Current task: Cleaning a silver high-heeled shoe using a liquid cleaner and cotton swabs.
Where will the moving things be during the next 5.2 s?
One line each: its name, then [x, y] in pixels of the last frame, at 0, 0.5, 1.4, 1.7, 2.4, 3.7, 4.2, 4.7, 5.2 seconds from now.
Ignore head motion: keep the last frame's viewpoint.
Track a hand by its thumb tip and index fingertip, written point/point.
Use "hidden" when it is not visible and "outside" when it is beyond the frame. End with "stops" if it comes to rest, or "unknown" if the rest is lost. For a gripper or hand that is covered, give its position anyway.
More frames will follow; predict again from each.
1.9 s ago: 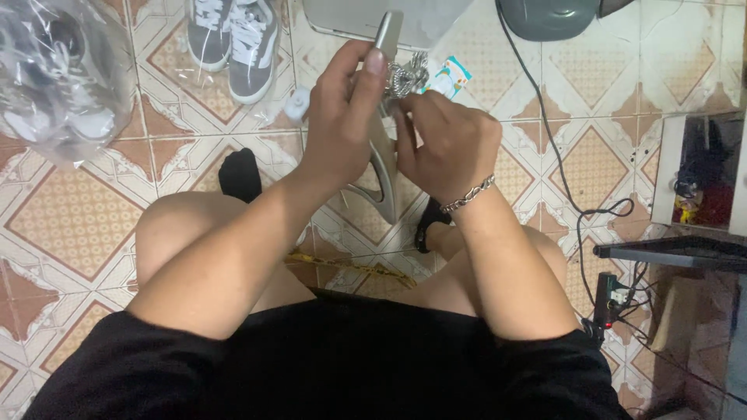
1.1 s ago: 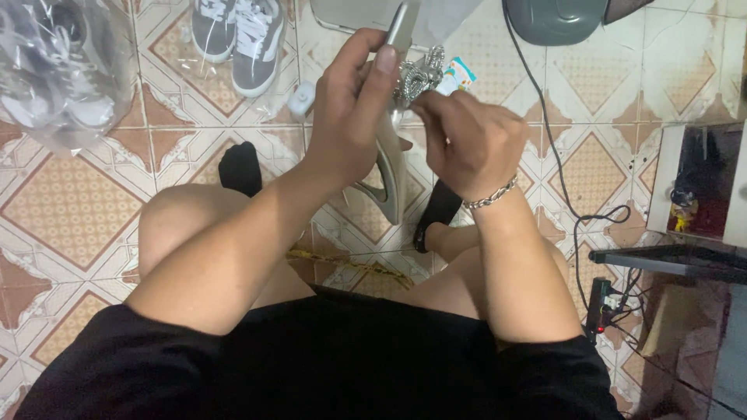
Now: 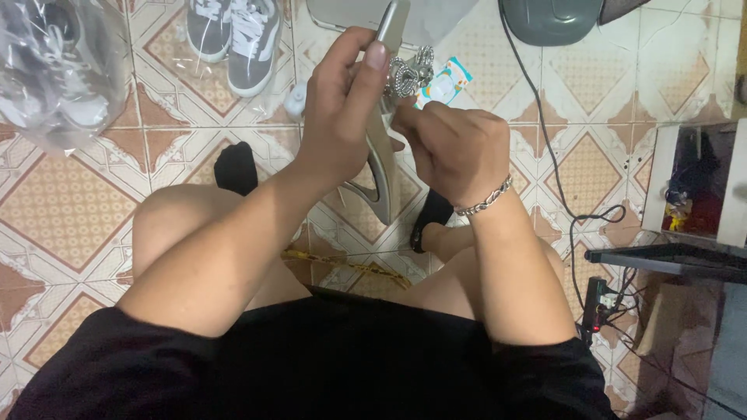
silver high-heeled shoe with rhinestone bow: [382, 119] [379, 114] [394, 110] [392, 111] [370, 104] [381, 117] [382, 118] [385, 122] [378, 120]
small white cotton wad: hidden hidden [443, 121] [444, 125] [472, 109] hidden hidden hidden hidden
left hand: [378, 51]/[391, 60] [369, 48]/[387, 59] [375, 58]/[398, 42] [370, 64]/[397, 41] [325, 12]/[393, 24] [374, 45]/[401, 60] [376, 49]/[403, 71] [384, 58]/[412, 73] [374, 49]/[409, 75]
right hand: [407, 124]/[401, 112] [412, 104]/[409, 102] [410, 108]/[410, 105] [411, 109]/[405, 104] [441, 94]/[438, 91] [399, 108]/[400, 93] [399, 106]/[401, 102] [401, 103]/[412, 108] [398, 107]/[405, 103]

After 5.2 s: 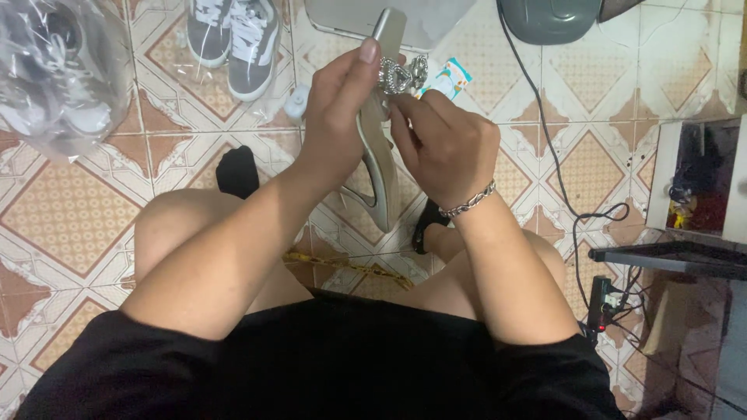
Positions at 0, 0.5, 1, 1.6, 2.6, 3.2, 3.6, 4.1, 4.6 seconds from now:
silver high-heeled shoe with rhinestone bow: [373, 120] [374, 119] [376, 121] [373, 116] [366, 64] [408, 46] [388, 48] [374, 50] [351, 61]
left hand: [368, 49]/[404, 74] [364, 44]/[401, 75] [370, 53]/[409, 68] [360, 42]/[409, 58] outside [397, 67]/[428, 70] [398, 64]/[414, 68] [386, 63]/[404, 72] [376, 61]/[371, 53]
right hand: [394, 107]/[401, 102] [399, 98]/[404, 95] [398, 106]/[405, 105] [402, 99]/[407, 94] [387, 128]/[365, 119] [409, 111]/[396, 119] [409, 109]/[393, 106] [395, 117]/[389, 112] [369, 133]/[374, 141]

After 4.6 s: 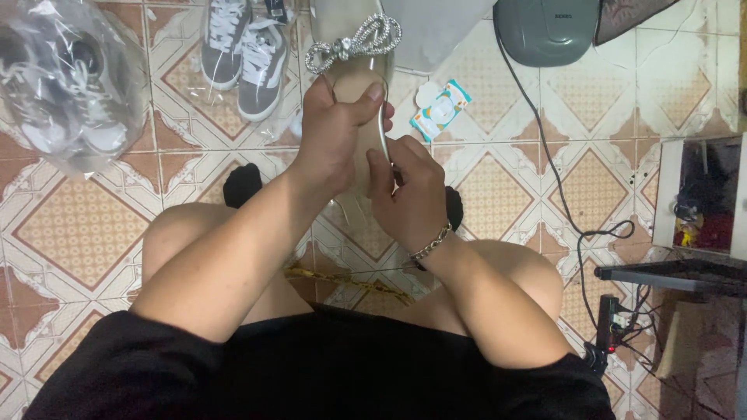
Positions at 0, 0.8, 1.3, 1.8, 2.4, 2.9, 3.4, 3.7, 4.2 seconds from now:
silver high-heeled shoe with rhinestone bow: [356, 86] [362, 88] [355, 97] [353, 97] [351, 104] [361, 103] [384, 83] [390, 81] [375, 96]
left hand: [379, 86]/[375, 79] [372, 73]/[385, 68] [368, 71]/[371, 74] [356, 79]/[367, 88] [356, 76]/[353, 50] [351, 76]/[357, 55] [374, 78]/[366, 29] [363, 73]/[379, 27] [329, 58]/[401, 79]
right hand: [372, 151]/[378, 159] [376, 150]/[373, 148] [368, 158]/[369, 158] [365, 155]/[365, 158] [356, 168]/[362, 175] [362, 158]/[366, 168] [407, 144]/[391, 154] [430, 136]/[406, 143] [419, 141]/[389, 150]

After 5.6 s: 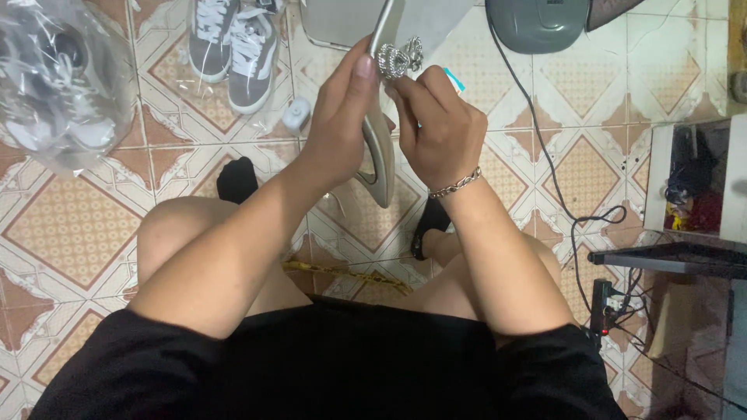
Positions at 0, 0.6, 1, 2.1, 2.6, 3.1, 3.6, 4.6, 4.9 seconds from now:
silver high-heeled shoe with rhinestone bow: [377, 105] [371, 102] [380, 111] [363, 82] [393, 95] [480, 66] [526, 37] [561, 378] [541, 378]
white plastic cleaner bottle with purple label: [295, 114] [295, 114] [295, 114] [295, 114] [295, 114] [295, 114] [299, 112] outside outside
small white cotton wad: hidden [475, 128] [473, 119] [468, 91] [382, 142] [462, 80] [442, 75] [462, 385] [449, 381]
left hand: [362, 61]/[392, 40] [356, 47]/[395, 67] [373, 65]/[392, 36] [325, 28]/[371, 24] [381, 44]/[385, 10] [316, 126]/[269, 101] [312, 116]/[291, 107] outside outside
right hand: [396, 91]/[396, 83] [421, 100]/[423, 94] [401, 97]/[400, 90] [480, 95]/[470, 105] [399, 145]/[387, 140] [472, 89]/[459, 74] [449, 79]/[449, 73] [487, 408]/[454, 375] [477, 405]/[444, 371]

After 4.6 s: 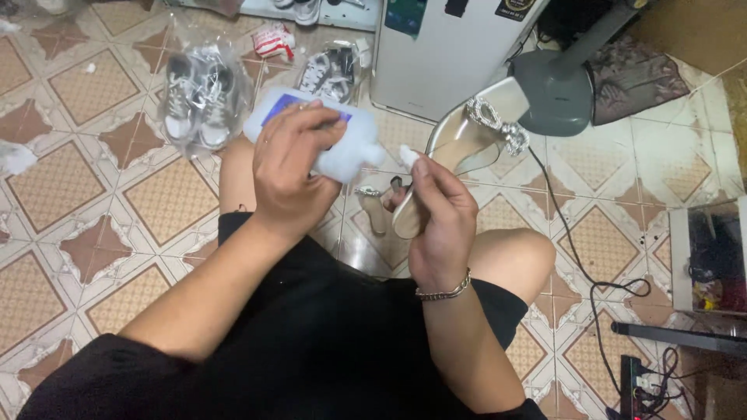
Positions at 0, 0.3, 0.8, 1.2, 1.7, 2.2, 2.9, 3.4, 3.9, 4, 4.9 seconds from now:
silver high-heeled shoe with rhinestone bow: [458, 152] [452, 165] [439, 172] [434, 159] [484, 110] [474, 89] [411, 88] [409, 76] [418, 95] [417, 97] [412, 86]
white plastic cleaner bottle with purple label: [315, 134] [306, 139] [308, 125] [330, 120] [349, 132] [328, 159] [339, 131] stops
small white cotton wad: [409, 155] [403, 163] [407, 169] [406, 156] [459, 109] [445, 112] [406, 126] [441, 96] [428, 93] [426, 93] [414, 97]
left hand: [339, 143]/[337, 130] [328, 157]/[347, 135] [354, 149]/[367, 135] [345, 149]/[363, 120] [354, 146]/[342, 129] [336, 176]/[315, 144] [391, 67]/[420, 76] [389, 48]/[417, 53] [400, 71]/[422, 66] [399, 72]/[420, 67] [398, 63]/[418, 58]
right hand: [420, 167]/[406, 158] [417, 178]/[403, 166] [415, 177]/[398, 171] [418, 163]/[403, 157] [467, 103]/[460, 104] [460, 119]/[455, 111] [422, 123]/[411, 125] [449, 101]/[445, 97] [431, 97]/[433, 90] [430, 98]/[429, 93] [416, 105]/[422, 96]

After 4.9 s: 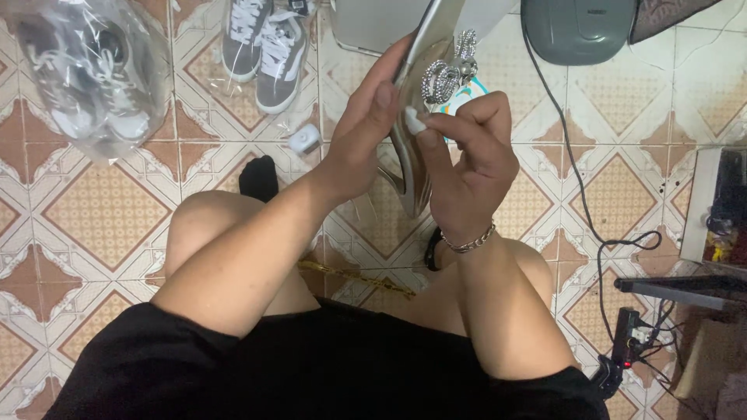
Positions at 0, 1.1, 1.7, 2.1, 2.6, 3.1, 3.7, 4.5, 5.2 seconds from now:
silver high-heeled shoe with rhinestone bow: [411, 111] [431, 125] [446, 130] [438, 131] [431, 132] [421, 133] [393, 111] [421, 119] [432, 121]
small white cotton wad: [413, 120] [435, 112] [465, 100] [454, 110] [442, 123] [420, 138] [454, 144] [441, 110] [444, 118]
left hand: [385, 88]/[415, 42] [413, 110]/[441, 68] [438, 117]/[464, 74] [427, 121]/[456, 79] [412, 124]/[447, 75] [405, 104]/[438, 71] [348, 58]/[403, 39] [425, 141]/[425, 48] [425, 158]/[436, 49]
right hand: [418, 131]/[427, 120] [433, 121]/[428, 119] [470, 112]/[461, 105] [465, 121]/[453, 108] [451, 128]/[443, 110] [427, 134]/[425, 129] [462, 151]/[448, 149] [454, 118]/[437, 107] [453, 130]/[449, 109]

